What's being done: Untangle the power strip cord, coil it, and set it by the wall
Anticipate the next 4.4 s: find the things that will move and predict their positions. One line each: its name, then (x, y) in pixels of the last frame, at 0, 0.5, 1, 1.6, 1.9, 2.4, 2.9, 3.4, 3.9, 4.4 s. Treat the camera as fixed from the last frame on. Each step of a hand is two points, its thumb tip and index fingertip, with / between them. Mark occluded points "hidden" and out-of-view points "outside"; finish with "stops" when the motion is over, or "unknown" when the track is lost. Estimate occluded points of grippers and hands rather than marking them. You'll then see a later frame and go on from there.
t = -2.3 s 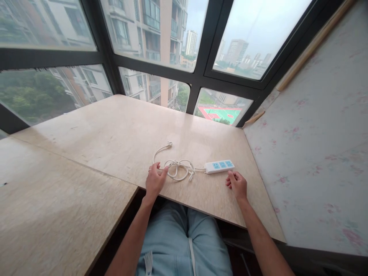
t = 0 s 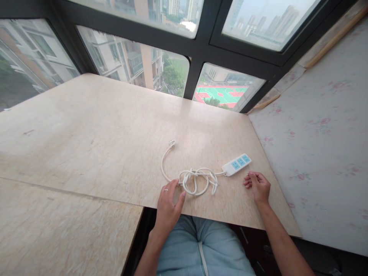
left hand: (183, 192)/(179, 180) (175, 186)/(171, 176) (166, 156)/(162, 149) (156, 155)/(152, 156) (152, 155)/(147, 155) (149, 157)/(143, 157) (147, 155)/(145, 156) (157, 159)/(156, 161) (196, 178)/(191, 175) (198, 182)/(196, 179)
right hand: (249, 171)/(249, 175) (250, 170)/(249, 174) (252, 170)/(251, 174) (250, 171)/(247, 174) (246, 174)/(243, 177) (198, 169)/(195, 159) (199, 167)/(199, 162) (209, 170)/(210, 164) (207, 170)/(208, 163) (202, 175)/(197, 169)

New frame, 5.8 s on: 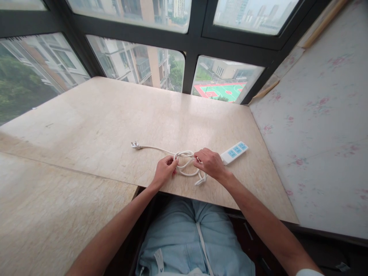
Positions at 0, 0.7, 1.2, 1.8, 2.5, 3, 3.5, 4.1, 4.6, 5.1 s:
white power strip with blue sockets and cord: (233, 153) (233, 153) (232, 153) (232, 153) (231, 153) (232, 153) (231, 153) (231, 152) (218, 157) (232, 151)
left hand: (179, 160)/(179, 163) (179, 160)/(178, 164) (178, 159)/(178, 162) (178, 159)/(179, 163) (178, 158)/(178, 162) (180, 159)/(178, 156) (179, 157)/(178, 160) (178, 156)/(176, 159) (177, 155)/(176, 158) (178, 157)/(178, 155)
right hand: (197, 158)/(196, 160) (187, 158)/(186, 159) (195, 161)/(194, 163) (183, 159)/(185, 160) (207, 170)/(203, 171) (180, 167)/(182, 163) (190, 164)/(192, 167) (204, 167)/(202, 169) (221, 151)/(220, 149) (212, 137)/(212, 141)

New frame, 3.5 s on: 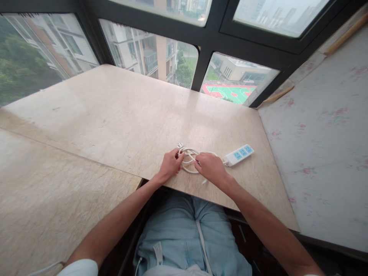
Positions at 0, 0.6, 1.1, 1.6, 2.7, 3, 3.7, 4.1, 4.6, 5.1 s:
white power strip with blue sockets and cord: (239, 155) (240, 154) (226, 157) (241, 153) (237, 154) (236, 156) stops
left hand: (186, 153)/(184, 156) (184, 152)/(182, 156) (184, 152)/(182, 154) (185, 153)/(184, 151) (183, 152)/(181, 147) (185, 160)/(183, 145) (183, 156)/(180, 142) stops
right hand: (196, 161)/(198, 164) (211, 166)/(208, 168) (231, 151)/(230, 149) (221, 136)/(219, 141) (197, 144)/(197, 147) (184, 177)/(189, 172) (219, 182)/(214, 184) (221, 188)/(215, 177) (185, 161)/(192, 165) (196, 167)/(202, 174)

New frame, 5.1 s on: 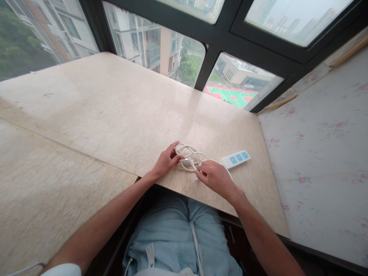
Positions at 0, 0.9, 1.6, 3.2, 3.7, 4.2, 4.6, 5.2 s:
white power strip with blue sockets and cord: (235, 159) (236, 159) (231, 162) (226, 159) (240, 158) (239, 156) stops
left hand: (183, 156)/(180, 142) (181, 155)/(178, 141) (181, 155)/(185, 152) (175, 151)/(176, 150) (180, 148)/(179, 149) (178, 148)/(176, 148) stops
right hand: (196, 169)/(200, 177) (295, 146)/(286, 148) (234, 133)/(229, 135) (221, 129)/(219, 133) (202, 151)/(200, 153) (211, 141)/(207, 146) stops

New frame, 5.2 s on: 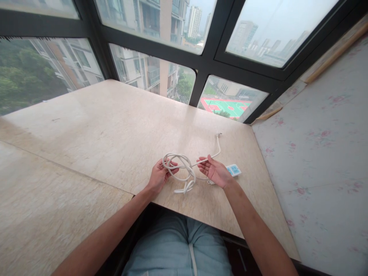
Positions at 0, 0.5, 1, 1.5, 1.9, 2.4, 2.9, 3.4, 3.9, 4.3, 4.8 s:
white power strip with blue sockets and cord: (231, 170) (232, 171) (228, 172) (228, 173) (230, 172) (216, 178) (216, 178) (218, 177) (219, 176) (230, 173) (228, 172)
left hand: (173, 164)/(170, 163) (175, 164)/(175, 161) (172, 162)/(174, 153) (164, 166)/(165, 165) (161, 163)/(162, 157) (137, 139)/(137, 136) (123, 133)/(114, 131) (129, 140)/(120, 145) (131, 142)/(137, 148) (144, 153)/(143, 160) (155, 158)/(152, 161)
right hand: (207, 155)/(202, 158) (202, 168)/(201, 165) (187, 160)/(183, 159) (194, 160)/(193, 163) (202, 157)/(202, 159) (220, 158)/(219, 159) (226, 161)/(225, 162) (231, 160)/(231, 162) (227, 162)/(231, 157) (197, 153)/(192, 146) (188, 149)/(187, 149)

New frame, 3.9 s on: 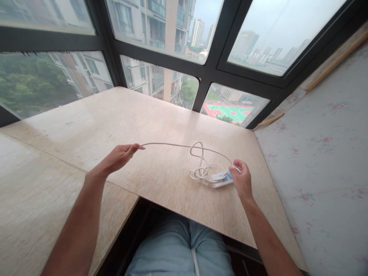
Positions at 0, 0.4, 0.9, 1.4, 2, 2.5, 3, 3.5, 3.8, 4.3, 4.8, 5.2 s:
white power strip with blue sockets and cord: (222, 179) (233, 176) (231, 176) (222, 179) (222, 181) (225, 183) (231, 179) (231, 180) (229, 179) stops
left hand: (140, 145)/(143, 150) (151, 155)/(149, 161) (160, 160)/(157, 163) (153, 153)/(151, 153) (183, 167)/(181, 164) (191, 160)/(192, 164) (184, 163)/(184, 168) (176, 161)/(179, 164) (173, 167)/(175, 162) (160, 169)/(155, 162) (197, 183)/(197, 179) (208, 187)/(209, 176)
right hand: (230, 166)/(234, 161) (200, 156)/(195, 150) (191, 152)/(191, 152) (199, 149)/(197, 150) (211, 150)/(210, 150) (224, 158)/(223, 159) (276, 153)/(281, 158) (278, 156)/(283, 161) (272, 160)/(278, 164) (254, 162)/(258, 165) (249, 162)/(250, 164) (244, 165)/(243, 160)

